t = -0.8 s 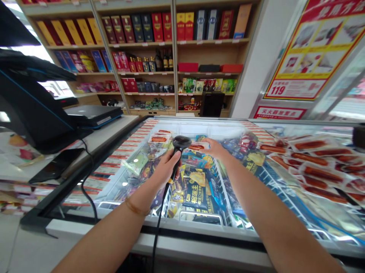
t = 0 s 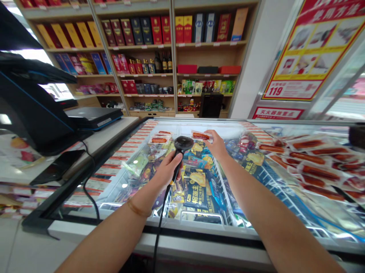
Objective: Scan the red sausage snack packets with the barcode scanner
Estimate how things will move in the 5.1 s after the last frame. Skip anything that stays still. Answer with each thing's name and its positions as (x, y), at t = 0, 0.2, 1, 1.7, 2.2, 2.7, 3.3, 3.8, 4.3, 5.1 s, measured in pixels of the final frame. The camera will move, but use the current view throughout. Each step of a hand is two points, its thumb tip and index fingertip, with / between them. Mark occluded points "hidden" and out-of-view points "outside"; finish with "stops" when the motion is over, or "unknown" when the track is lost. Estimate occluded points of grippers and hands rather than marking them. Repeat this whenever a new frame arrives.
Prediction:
black handheld barcode scanner: (183, 146) (183, 146) (134, 131) (163, 137) (181, 144) (184, 144) (180, 146) (183, 148) (182, 148) (107, 149)
red sausage snack packet: (200, 136) (201, 136) (159, 143) (155, 139) (155, 139) (155, 139) (155, 139) (155, 139) (155, 139) hidden
red sausage snack packet: hidden hidden hidden hidden (318, 171) (252, 152) (198, 137) (198, 136) (198, 138) (151, 144)
left hand: (184, 154)/(182, 158) (184, 154)/(182, 158) (137, 130)/(139, 141) (163, 137)/(166, 146) (179, 149)/(181, 156) (183, 151)/(183, 155) (180, 150)/(180, 155) (183, 153)/(184, 156) (183, 152)/(181, 158) (109, 148)/(115, 159)
right hand: (204, 140)/(204, 134) (204, 140)/(204, 134) (164, 145)/(163, 138) (197, 148)/(194, 142) (311, 166)/(312, 159) unknown

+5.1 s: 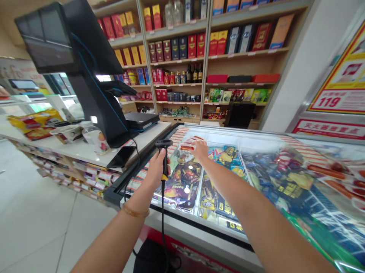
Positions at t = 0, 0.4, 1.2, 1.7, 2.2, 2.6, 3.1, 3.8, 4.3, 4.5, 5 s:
black handheld barcode scanner: (164, 148) (210, 146) (238, 156) (227, 152) (240, 157) (239, 157) (195, 137) (194, 144) (239, 154) (238, 153) (238, 157)
red sausage snack packet: hidden hidden (302, 157) (245, 151) (245, 150) (245, 150) (216, 138) (198, 138) stops
red sausage snack packet: hidden hidden hidden (317, 174) (317, 174) (317, 174) (317, 174) (317, 174) (310, 172) (306, 170) (245, 150)
left hand: (167, 147)/(167, 157) (214, 147)/(211, 156) (245, 160)/(237, 165) (233, 153)/(226, 160) (244, 161)/(237, 166) (244, 160)/(237, 165) (200, 137)/(198, 146) (195, 142)/(196, 151) (245, 152)/(240, 162) (246, 154)/(238, 162) (244, 159)/(236, 165)
right hand: (191, 150)/(191, 146) (233, 152)/(231, 147) (305, 161)/(302, 156) (247, 155)/(244, 149) (248, 153)/(246, 147) (247, 153)/(246, 147) (220, 142)/(218, 137) (216, 141)/(213, 138) (314, 175)/(308, 167) (317, 177)/(310, 167) (246, 156)/(244, 146)

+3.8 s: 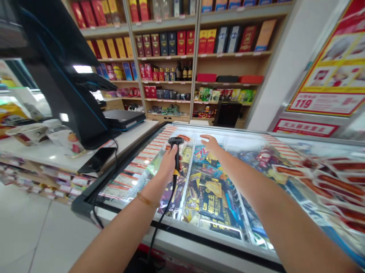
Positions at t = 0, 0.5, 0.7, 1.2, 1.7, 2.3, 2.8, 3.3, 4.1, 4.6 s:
black handheld barcode scanner: (176, 145) (220, 155) (220, 154) (220, 157) (222, 156) (222, 156) (226, 158) (207, 150) (162, 147) (219, 155)
red sausage snack packet: (290, 171) (285, 169) (282, 167) (228, 149) (232, 149) (231, 149) (234, 148) (228, 147) (179, 139) (179, 139)
left hand: (177, 143)/(179, 152) (226, 152)/(222, 162) (227, 154)/(220, 162) (225, 160)/(218, 166) (227, 163)/(218, 168) (226, 163)/(218, 167) (229, 165)/(222, 169) (211, 149)/(208, 159) (162, 146)/(166, 155) (223, 154)/(220, 163)
right hand: (202, 141)/(199, 137) (288, 171)/(284, 164) (291, 173)/(285, 164) (230, 155)/(228, 145) (234, 155)/(231, 145) (234, 155)/(231, 145) (235, 154)/(232, 144) (231, 153)/(228, 144) (193, 140)/(191, 135) (285, 166)/(279, 162)

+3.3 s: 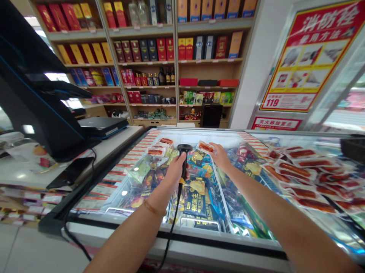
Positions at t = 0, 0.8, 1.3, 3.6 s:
black handheld barcode scanner: (184, 152) (140, 153) (194, 155) (191, 157)
red sausage snack packet: (206, 147) (161, 144) stops
left hand: (187, 150)/(186, 160) (140, 152)/(145, 161) (197, 153)/(197, 162) (196, 159)/(193, 166)
right hand: (210, 152)/(208, 144) (176, 143)/(173, 138) (256, 159)/(251, 156) (227, 152)/(227, 154)

